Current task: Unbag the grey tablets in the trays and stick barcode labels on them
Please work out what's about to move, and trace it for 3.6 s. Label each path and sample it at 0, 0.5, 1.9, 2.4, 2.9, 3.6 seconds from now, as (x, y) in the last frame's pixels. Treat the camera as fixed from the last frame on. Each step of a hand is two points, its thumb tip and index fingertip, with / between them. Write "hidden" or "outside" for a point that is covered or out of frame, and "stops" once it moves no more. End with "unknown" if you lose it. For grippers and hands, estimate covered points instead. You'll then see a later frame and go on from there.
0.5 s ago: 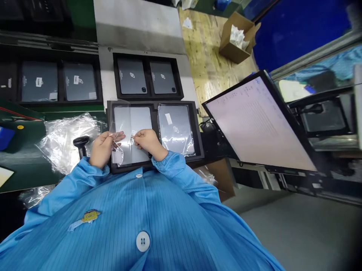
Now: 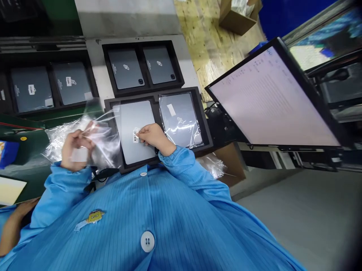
grey tablet: (136, 131) (136, 131) (135, 125) (145, 129) stops
clear plastic bag: (93, 135) (75, 145) hidden hidden hidden hidden
clear plastic bag: (180, 120) (180, 120) (180, 120) (182, 118) (170, 122) (154, 126)
white barcode label: (171, 110) (171, 110) (171, 110) (171, 110) (165, 110) (156, 111)
right hand: (137, 136)/(139, 139) (138, 136)/(140, 139) (146, 127)/(156, 126) (229, 121)/(227, 127) (216, 116)/(216, 120) (162, 110)/(169, 114)

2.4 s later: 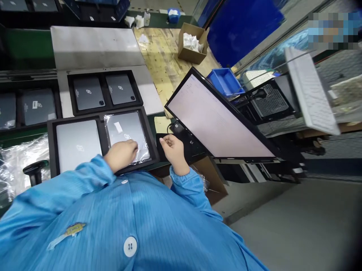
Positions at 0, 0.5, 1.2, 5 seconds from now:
black foam tray: (103, 145) (103, 145) (103, 145) (99, 112)
grey tablet: (79, 147) (79, 147) (79, 147) (70, 117)
grey tablet: (128, 137) (128, 137) (128, 137) (123, 103)
clear plastic bag: (128, 137) (118, 140) (104, 145) hidden
right hand: (160, 140)/(162, 144) (150, 135)/(152, 139) (107, 130)/(116, 133) (150, 118)/(147, 115)

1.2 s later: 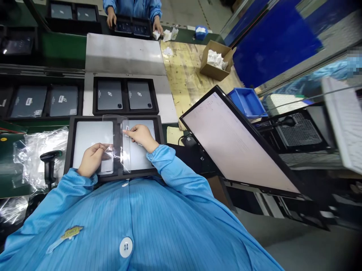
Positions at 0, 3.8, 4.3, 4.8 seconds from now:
black foam tray: (117, 147) (119, 113) (125, 89) (125, 93)
grey tablet: (93, 145) (93, 114) (109, 85) (108, 91)
grey tablet: (140, 145) (143, 109) (140, 85) (139, 91)
left hand: (108, 148)/(107, 152) (71, 129)/(68, 138) (102, 101)/(97, 101) (61, 139)/(55, 136)
right hand: (122, 131)/(130, 135) (166, 126)/(163, 122) unknown

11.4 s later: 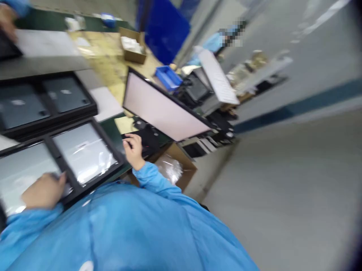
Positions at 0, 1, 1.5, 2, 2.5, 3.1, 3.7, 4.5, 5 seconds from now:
grey tablet: (27, 175) (27, 175) (27, 175) (27, 175) outside (23, 185) stops
clear plastic bag: (27, 176) outside outside outside hidden hidden hidden hidden hidden
clear plastic bag: (87, 156) (87, 156) (87, 156) (87, 156) (87, 156) (87, 155) (83, 157) (1, 200) outside
white barcode label: hidden (34, 187) (30, 187) (70, 166) (37, 178) hidden hidden hidden hidden
left hand: (121, 148)/(115, 152) outside outside (46, 183)/(47, 174) (11, 194)/(19, 192) (89, 165)/(89, 165) (80, 162)/(85, 163) unknown
right hand: (124, 142)/(122, 143) (37, 188)/(39, 190) (31, 187)/(36, 188) (69, 167)/(75, 171) (44, 182)/(42, 184) (117, 154)/(119, 159) (103, 150)/(105, 152) (88, 151)/(88, 149) (90, 154)/(91, 151)

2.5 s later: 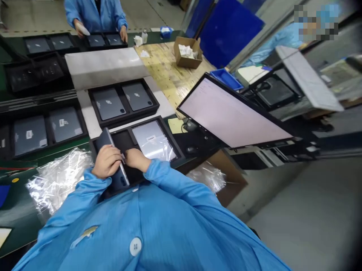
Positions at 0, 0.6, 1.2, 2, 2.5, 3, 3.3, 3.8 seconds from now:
grey tablet: (112, 160) (121, 158) stops
clear plastic bag: (156, 145) (158, 145) (155, 146) (103, 166) (67, 181) (82, 181) hidden hidden
white barcode label: (151, 138) (151, 138) (152, 141) (150, 142) (152, 144) (173, 138) (176, 137) hidden
left hand: (122, 162)/(122, 163) (160, 154)/(157, 154) (152, 150)/(154, 151) unknown
right hand: (126, 160)/(126, 161) (187, 148)/(186, 153) (171, 143)/(172, 145) (154, 142)/(153, 140) (155, 145)/(155, 143) (174, 140)/(173, 138) (176, 138)/(177, 140) (174, 136)/(174, 137)

